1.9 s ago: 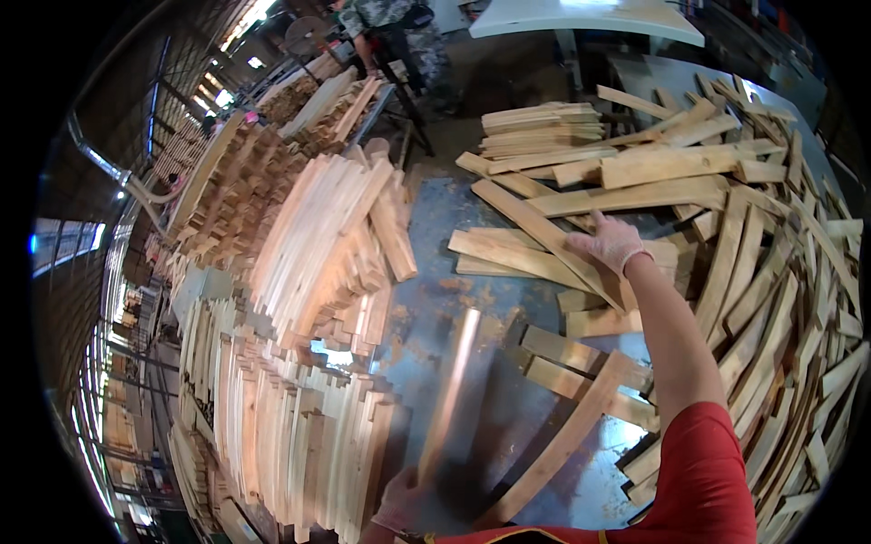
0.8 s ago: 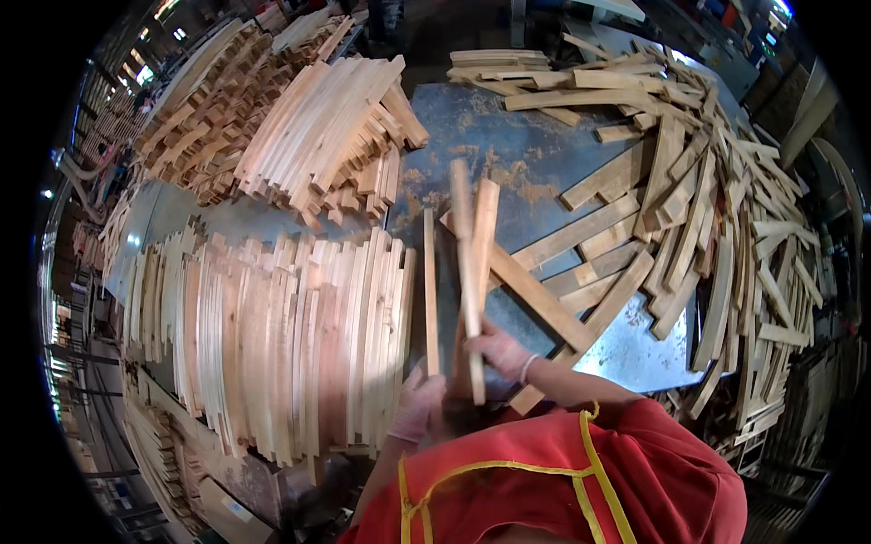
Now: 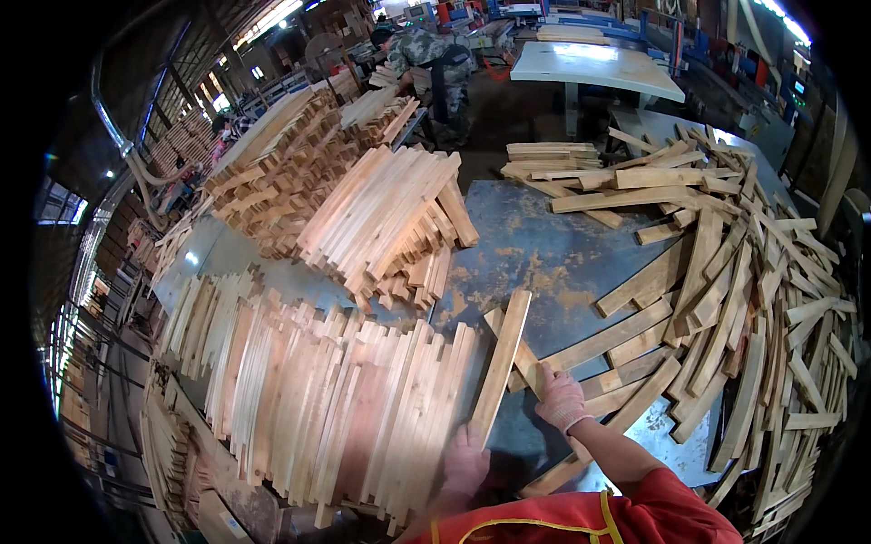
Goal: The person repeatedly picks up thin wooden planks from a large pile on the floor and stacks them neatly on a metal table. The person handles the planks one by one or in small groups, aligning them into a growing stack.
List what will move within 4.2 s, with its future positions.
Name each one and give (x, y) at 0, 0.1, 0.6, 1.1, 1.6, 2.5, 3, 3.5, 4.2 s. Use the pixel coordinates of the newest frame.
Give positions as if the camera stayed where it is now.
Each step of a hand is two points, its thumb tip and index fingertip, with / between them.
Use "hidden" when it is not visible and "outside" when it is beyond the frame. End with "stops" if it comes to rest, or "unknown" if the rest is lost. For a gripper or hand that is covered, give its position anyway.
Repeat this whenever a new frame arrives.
tan wooden plank: (499, 367) (491, 371) (450, 394) (453, 403) (453, 403) hidden hidden hidden hidden
light brown wooden plank: (531, 374) (519, 387) (460, 411) (462, 412) (462, 412) hidden hidden hidden hidden
long pale wooden plank: (599, 343) (599, 343) (599, 343) (614, 336) (510, 391) (468, 416) (468, 416) (468, 416) hidden
long brown wooden plank: (619, 419) (619, 419) (619, 419) (606, 429) (568, 411) (479, 416) (479, 416) (479, 416) hidden
pair of wooden planks: (622, 385) (622, 385) (622, 385) (622, 385) (622, 385) (622, 385) (589, 422) (535, 426) (492, 416)
long thin wooden plank: hidden hidden hidden hidden hidden (731, 311) (723, 332) (609, 394) (616, 373)
left hand: (491, 451)/(470, 421) (484, 460)/(461, 432) (464, 469)/(449, 439) (548, 381)/(538, 352) (500, 475)/(489, 465) (597, 413)/(599, 363) (529, 501)/(515, 463) (504, 468)/(532, 465) (478, 493)/(464, 466)
right hand: (536, 407)/(546, 368) (518, 418)/(531, 383) (497, 435)/(498, 421) (614, 425)/(623, 414) (567, 408)/(569, 398) (682, 357)/(717, 341) (698, 384)/(715, 362) (586, 469)/(596, 437) (596, 459)/(614, 424)

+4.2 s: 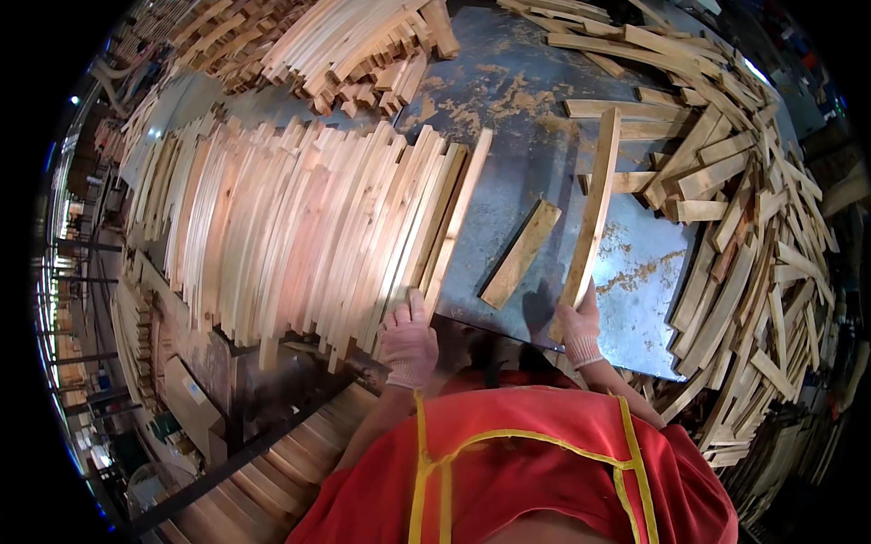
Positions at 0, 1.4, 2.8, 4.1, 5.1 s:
pair of wooden planks: (448, 228) (423, 270) hidden hidden hidden
long thin wooden plank: (593, 211) (446, 267) (450, 271) hidden hidden
short wooden plank: (521, 254) (434, 227) (455, 201) (454, 205) (476, 200)
pinkish wooden plank: hidden hidden hidden (278, 200) (291, 266)
left hand: (426, 324)/(413, 290) (365, 355)/(378, 355) (212, 289)/(197, 277) (283, 254)/(274, 248) (380, 334)/(363, 314)
right hand: (560, 306)/(584, 271) (464, 252)/(463, 207) (457, 281)/(463, 252) (433, 304)/(443, 267) (474, 227)/(495, 209)

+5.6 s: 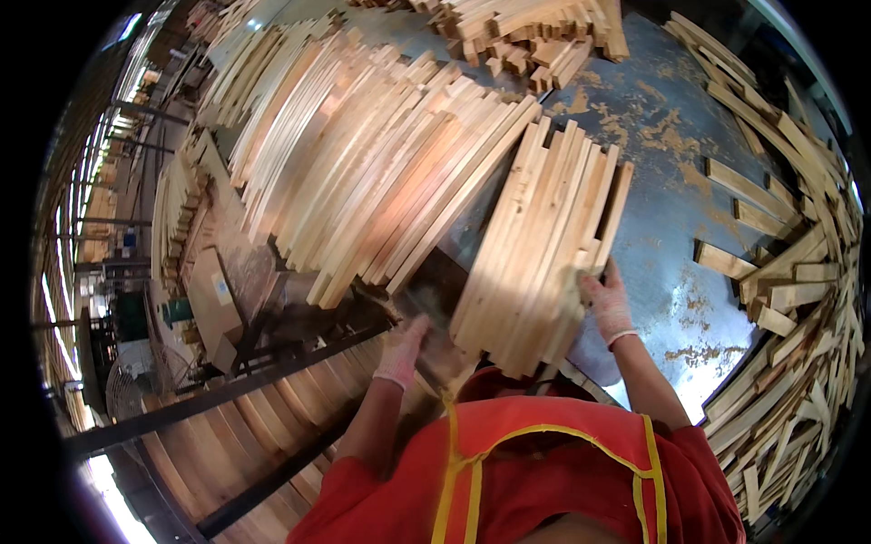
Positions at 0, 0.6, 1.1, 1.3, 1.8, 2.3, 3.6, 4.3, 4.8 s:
short wooden plank: (614, 218) (617, 220) (618, 222) (618, 219) (608, 223) (661, 199) hidden hidden hidden
bundle of wooden planks: (542, 248) (547, 250) (550, 254) (550, 253) (548, 237) (588, 214) (498, 236) (504, 226) (504, 226)
pale wooden plank: (449, 188) (449, 180) (456, 168) (452, 181) hidden hidden hidden hidden hidden
pale wooden plank: hidden hidden hidden hidden hidden hidden hidden (480, 223) (441, 200)
left hand: (421, 317)/(418, 321) (366, 252)/(377, 267) (410, 222)/(404, 180) (406, 228)/(389, 184) (476, 253)/(471, 238) (534, 218)/(531, 190) (446, 376)/(450, 373) (431, 245)/(452, 259) (383, 234)/(374, 193)
right hand: (581, 274)/(592, 256) (591, 283)/(604, 263) (591, 284)/(608, 266) (592, 286)/(609, 270) (587, 270)/(605, 266) (618, 250)/(637, 233) (571, 262)/(585, 233) (554, 285)/(561, 261) (548, 265)/(566, 239)

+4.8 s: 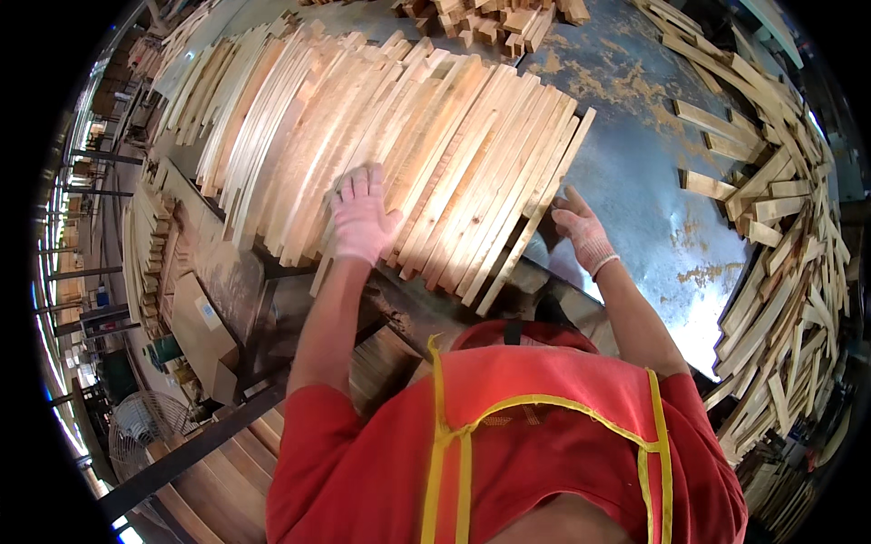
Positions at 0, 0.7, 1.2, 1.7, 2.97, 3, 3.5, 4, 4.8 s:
pale wooden plank: (442, 163) (470, 166) (469, 124) hidden hidden hidden hidden hidden hidden
yellowish wooden plank: hidden hidden hidden hidden (662, 296) (660, 302) (590, 201) (487, 191) (487, 191)
long tan wooden plank: hidden hidden hidden hidden (696, 246) (696, 246) (712, 256) (717, 249) (636, 204)
left hand: (386, 207)/(372, 166) (382, 252)/(408, 257) (424, 196)/(417, 154) (575, 214)/(576, 162) (618, 293)/(611, 255) (618, 291)/(612, 253) (594, 270)/(574, 263) (632, 261)/(630, 217) (595, 246)/(584, 214)
right hand: (556, 211)/(564, 187) (552, 251)/(556, 226) (555, 254)/(557, 233) (725, 264)/(722, 265) (691, 299)/(686, 289) (694, 303)/(688, 291) (661, 300)/(651, 280) (690, 285)/(704, 272) (691, 286)/(714, 276)

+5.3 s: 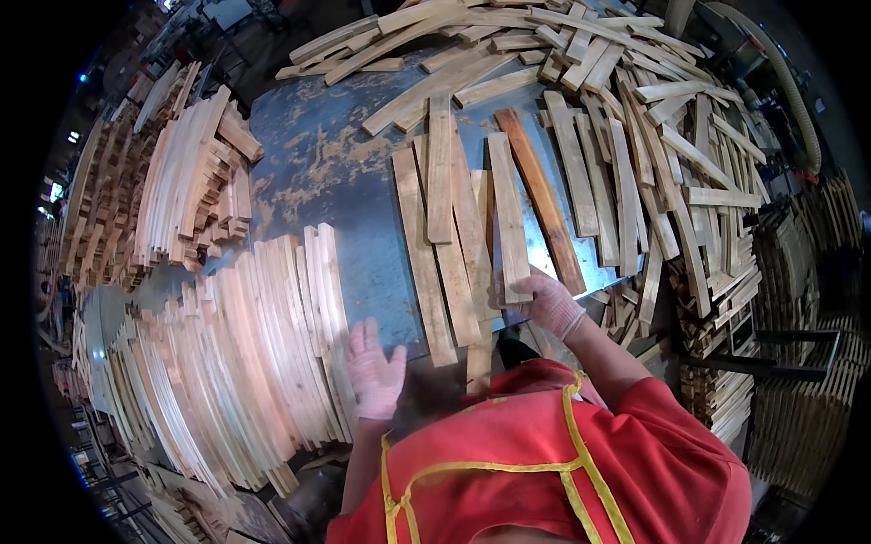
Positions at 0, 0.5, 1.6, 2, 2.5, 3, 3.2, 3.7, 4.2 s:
beige wooden plank: (509, 218) (503, 194) (352, 330) (352, 330) hidden hidden hidden hidden hidden
short tan wooden plank: (440, 167) (433, 159) (339, 330) (339, 330) hidden hidden hidden hidden hidden
reddish-brown wooden plank: (543, 200) (543, 200) (543, 200) (543, 200) (543, 200) (538, 199) (509, 229) (391, 306) (364, 325)
long tan wooden plank: (423, 258) (423, 258) (423, 258) (419, 280) (351, 324) (345, 325) (345, 325) hidden hidden
brown wooden plank: (453, 265) (453, 265) (453, 220) (454, 247) (358, 306) (359, 318) (359, 318) hidden hidden
pair of tan wooden planks: (475, 252) (475, 252) (475, 252) (475, 252) (475, 252) (458, 258) (463, 257) (398, 298) (369, 318)
left hand: (399, 350)/(369, 321) (445, 228)/(414, 204) (458, 334)/(424, 313) (447, 330)/(436, 330) (404, 364)/(371, 346) (482, 327)/(441, 304) (509, 365)/(466, 335) (432, 402)/(401, 392) (367, 421)/(378, 403)
right hand: (523, 284)/(503, 268) (536, 290)/(524, 263) (467, 269)/(482, 222) (477, 276)/(476, 258) (390, 360)/(374, 336) (548, 235)/(555, 203) (523, 272)/(528, 238) (427, 340)/(408, 317) (417, 325)/(408, 307)

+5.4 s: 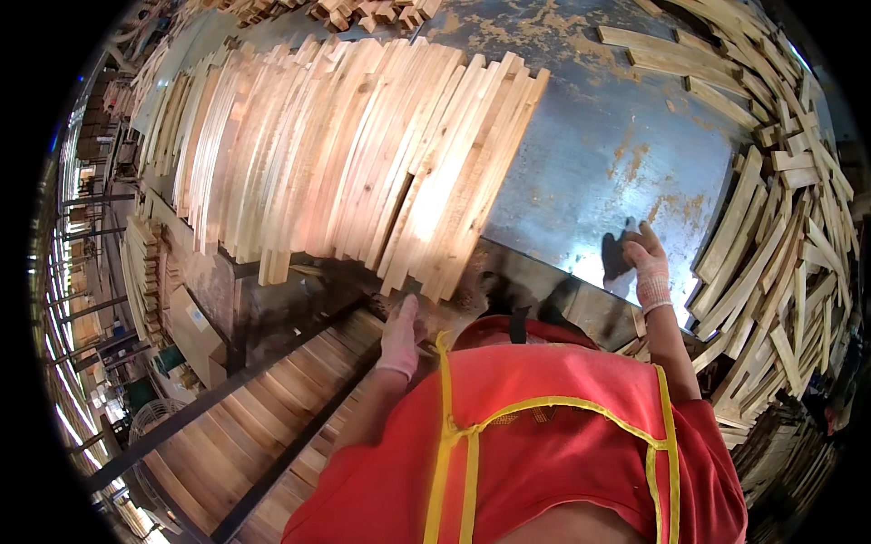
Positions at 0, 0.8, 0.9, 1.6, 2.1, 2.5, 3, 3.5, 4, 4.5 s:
slender wooden plank: hidden (528, 116) (511, 131) (405, 155) (327, 160) hidden hidden hidden hidden hidden
pale wooden plank: hidden hidden hidden (342, 161) (236, 175) hidden hidden hidden hidden hidden
grey-brown wooden plank: hidden hidden hidden hidden hidden (737, 213) (737, 213) (700, 214) (542, 179) (513, 134)
light brown wooden plank: hidden hidden hidden hidden hidden (745, 249) (764, 263) (719, 253) (577, 188) (534, 155)
left hand: (413, 300)/(416, 302) (507, 269)/(492, 228) (424, 236)/(396, 211) (323, 224)/(341, 219) (245, 233)/(241, 226) (238, 201)/(231, 200) (573, 238)/(586, 197) (652, 257)/(634, 223) (525, 235)/(510, 202) (509, 188)/(498, 144)
right hand: (629, 242)/(640, 223) (519, 154)/(522, 123) (497, 148)/(501, 126) (389, 163)/(405, 146) (323, 198)/(336, 174) (571, 192)/(587, 175) (705, 272)/(720, 265) (664, 265)/(678, 252) (543, 265)/(559, 232) (666, 204)/(671, 195)

